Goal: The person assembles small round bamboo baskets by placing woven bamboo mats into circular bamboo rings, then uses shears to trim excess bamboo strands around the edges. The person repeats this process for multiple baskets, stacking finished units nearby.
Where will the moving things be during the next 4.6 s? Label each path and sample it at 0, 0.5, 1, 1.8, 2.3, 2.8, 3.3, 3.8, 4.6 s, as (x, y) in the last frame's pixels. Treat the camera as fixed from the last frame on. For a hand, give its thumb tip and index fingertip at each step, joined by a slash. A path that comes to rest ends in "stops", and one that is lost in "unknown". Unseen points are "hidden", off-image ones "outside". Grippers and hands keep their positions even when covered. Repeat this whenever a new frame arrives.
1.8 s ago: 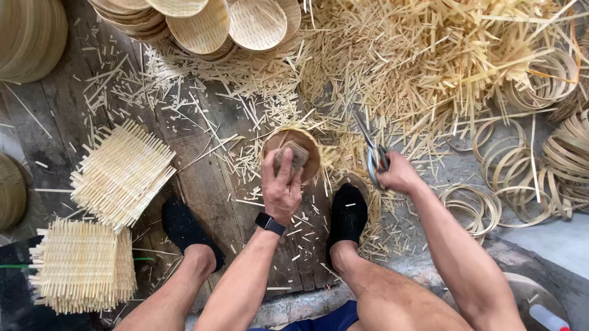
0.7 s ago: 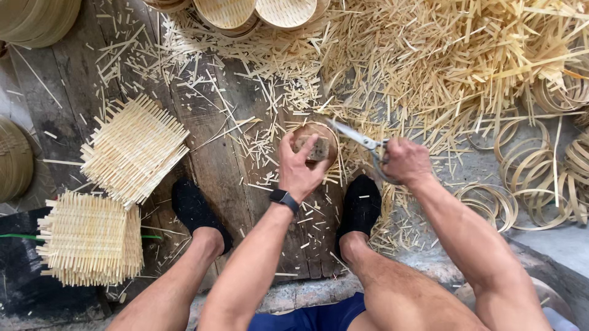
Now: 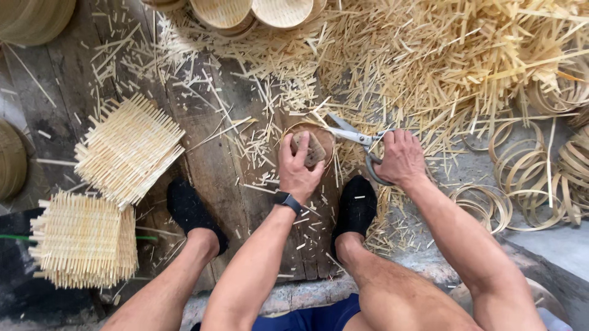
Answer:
large metal shears: (365, 141) (355, 140) (360, 141) (356, 143) (353, 143) (350, 142) (369, 145) (393, 135) (390, 125)
small round bamboo basket: (308, 146) (320, 143) (313, 142) (306, 147) (306, 150) (306, 151) (303, 153) (312, 153) (315, 157)
left hand: (321, 163)/(306, 132) (326, 165)/(326, 134) (313, 157)/(313, 125) (316, 170)/(317, 145) (317, 171)/(308, 135) (310, 168)/(309, 135) (301, 170)/(316, 140) (305, 131)/(299, 123) (299, 131)/(304, 131)
right hand: (371, 160)/(393, 145) (377, 150)/(383, 142) (381, 149)/(384, 140) (370, 155)/(383, 144) (363, 155)/(378, 144) (367, 155)/(379, 146) (376, 155)/(391, 155) (396, 159)/(421, 139) (336, 150)/(336, 154)

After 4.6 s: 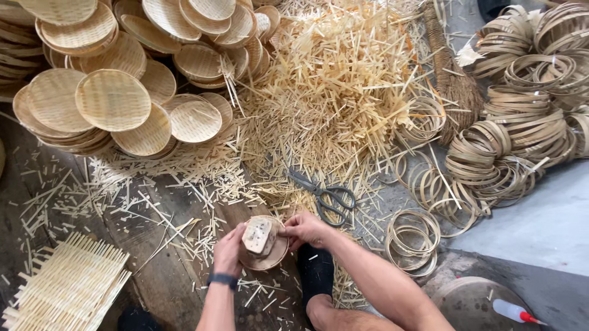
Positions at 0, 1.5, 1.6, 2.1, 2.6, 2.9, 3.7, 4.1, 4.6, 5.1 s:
wooden disc mold with block handle: (260, 239) (263, 245) (264, 242) (284, 247) (258, 251) (249, 250) (249, 251) hidden hidden hidden
small round bamboo basket: (263, 245) (252, 237) (254, 231) (206, 206) hidden hidden hidden hidden hidden hidden
woven bamboo mat: hidden hidden hidden (62, 308) (62, 308) (62, 308) (16, 278) (245, 247) (243, 252) (235, 243)
left hand: (241, 226)/(247, 225) (250, 239)/(243, 226) (246, 240)/(244, 228) (157, 206)/(175, 206) (243, 245)/(248, 242) (144, 286)/(117, 274) (58, 297)/(60, 291) (241, 291)/(219, 270) (228, 266)/(223, 262) (223, 262)/(215, 251)
right hand: (278, 232)/(281, 234) (264, 240)/(268, 238) (264, 242)/(267, 237) (295, 232)/(275, 233) (276, 224)/(257, 234) (269, 246)/(266, 248) (281, 232)/(276, 234) (273, 244)/(274, 235) (265, 247)/(269, 236) (260, 242)/(268, 230)

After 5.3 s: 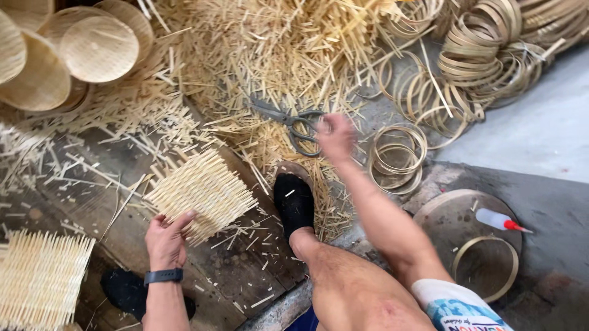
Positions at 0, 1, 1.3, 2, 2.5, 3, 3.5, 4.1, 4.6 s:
thin bamboo ring: hidden hidden hidden (374, 131) (292, 154) (265, 217) (231, 274) (174, 240) (179, 232)
small bunch of bamboo rings: (399, 156) (366, 114) (372, 124) (372, 136) (376, 133) stops
left hand: (191, 214)/(172, 207) (145, 214)/(103, 225) (126, 217)/(88, 226) (313, 185)/(300, 163) (276, 157)/(284, 148) (216, 192)/(215, 189) (99, 231)/(166, 263) (110, 225)/(122, 241) (127, 219)/(133, 237)
right hand: (311, 129)/(320, 121) (352, 126)/(351, 130) (361, 146)/(366, 144) (356, 158)/(352, 163) (375, 152)/(381, 144) (260, 208)/(251, 211) (167, 280)/(168, 271) (166, 185)/(182, 209) (165, 185)/(192, 198)

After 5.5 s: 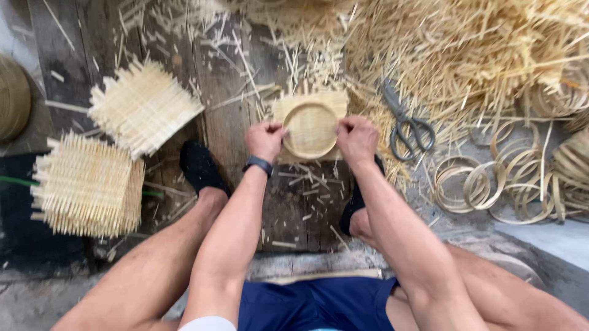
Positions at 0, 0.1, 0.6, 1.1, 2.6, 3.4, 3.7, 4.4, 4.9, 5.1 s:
large metal shears: (402, 119) (402, 119) (402, 119) (402, 119) (402, 119) (402, 119) (402, 119) (402, 119) (407, 121) (410, 138)
woven bamboo mat: (310, 126) (310, 126) (310, 126) (310, 126) (321, 128) (320, 132) (314, 137) (324, 115) (334, 116) (331, 115)
thin bamboo ring: (310, 130) (311, 130) (313, 131) (314, 133) (318, 133) (320, 134) (314, 139) (324, 113) (334, 118) (331, 117)
left hand: (285, 129)/(283, 124) (286, 129)/(282, 124) (289, 132)/(282, 125) (288, 131)/(283, 127) (314, 102)/(312, 102) (316, 103)/(302, 100) (289, 126)/(285, 125) (315, 117)/(312, 102) (335, 139)/(320, 113) (338, 133)/(335, 104)
right hand: (338, 127)/(340, 124) (337, 126)/(340, 124) (339, 126)/(343, 123) (338, 127)/(343, 124) (314, 155)/(312, 156) (319, 96)/(321, 101) (297, 110)/(309, 112) (445, 117)/(454, 110) (410, 151)/(424, 138) (411, 154)/(414, 146)

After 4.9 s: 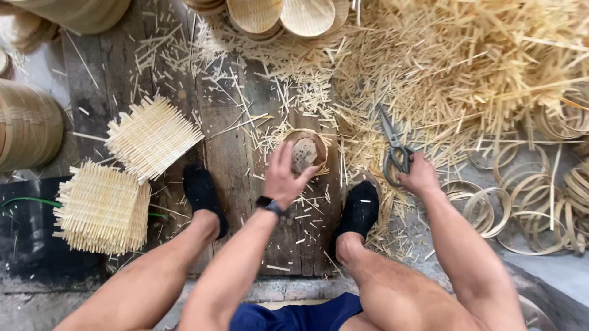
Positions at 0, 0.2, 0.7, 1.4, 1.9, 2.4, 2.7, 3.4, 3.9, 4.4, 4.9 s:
large metal shears: (394, 144) (392, 164) (339, 186) (356, 162) (354, 155) (348, 155) (351, 157) (354, 158) (351, 157) (343, 155) (343, 155)
wooden disc mold with block handle: (305, 154) (303, 152) (300, 160) (303, 162) (302, 158) (306, 162) (306, 164) (303, 163) (304, 164) stops
woven bamboo mat: (305, 150) (300, 150) (297, 155) (302, 156) (302, 151) (304, 158) (305, 161) stops
thin bamboo ring: (305, 152) (301, 152) (298, 157) (301, 157) (302, 154) (303, 160) stops
left hand: (308, 172)/(291, 148) (310, 166)/(301, 139) (297, 175)/(308, 149) (318, 173)/(310, 151) (315, 171)/(292, 144) (309, 172)/(296, 146) (302, 177)/(303, 149) (316, 179)/(309, 154) (314, 183)/(317, 162) (314, 179)/(303, 150) (307, 182)/(309, 151)
right hand: (397, 175)/(412, 161) (392, 181)/(396, 172) (331, 200)/(340, 207) (371, 169)/(380, 165) (367, 165)/(382, 156) (367, 167)/(377, 157) (365, 169)/(380, 160) (365, 163)/(375, 159) (362, 167)/(375, 156) stops

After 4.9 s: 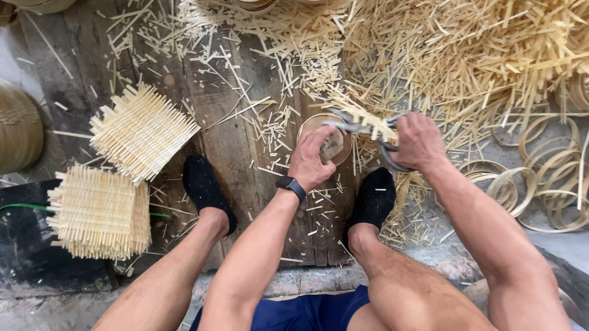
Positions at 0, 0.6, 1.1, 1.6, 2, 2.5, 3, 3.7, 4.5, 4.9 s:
large metal shears: (368, 129) (372, 130) (419, 106) stops
wooden disc mold with block handle: (329, 143) (329, 146) (329, 160) (334, 156) (328, 152) (336, 150) (337, 147) (352, 158) (314, 140) (306, 142)
woven bamboo mat: (324, 140) (325, 141) (332, 147) (334, 154) (328, 150) (332, 136) (336, 131) hidden hidden hidden
thin bamboo ring: (324, 140) (325, 141) (332, 147) (334, 154) (328, 150) (332, 136) (336, 131) hidden hidden hidden
woven bamboo mat: (144, 131) (144, 131) (144, 131) (144, 131) (144, 131) (144, 131) (144, 131) (144, 131) (144, 131) (168, 81)
left hand: (328, 160)/(332, 125) (317, 162)/(339, 138) (325, 133)/(327, 124) (319, 132)/(320, 128) (306, 156)/(314, 158) (318, 149)/(316, 140) (323, 131)/(326, 127) (264, 27)/(281, 39) (159, 122)/(147, 107) (194, 130)/(196, 126)
right hand: (383, 145)/(402, 127) (389, 140)/(403, 135) (376, 143)/(382, 131) (354, 146)/(353, 146) (349, 154)/(350, 160) (343, 156)/(355, 143) (330, 156)/(352, 145) (369, 164)/(352, 147) (340, 149)/(334, 155) (353, 136)/(341, 137)

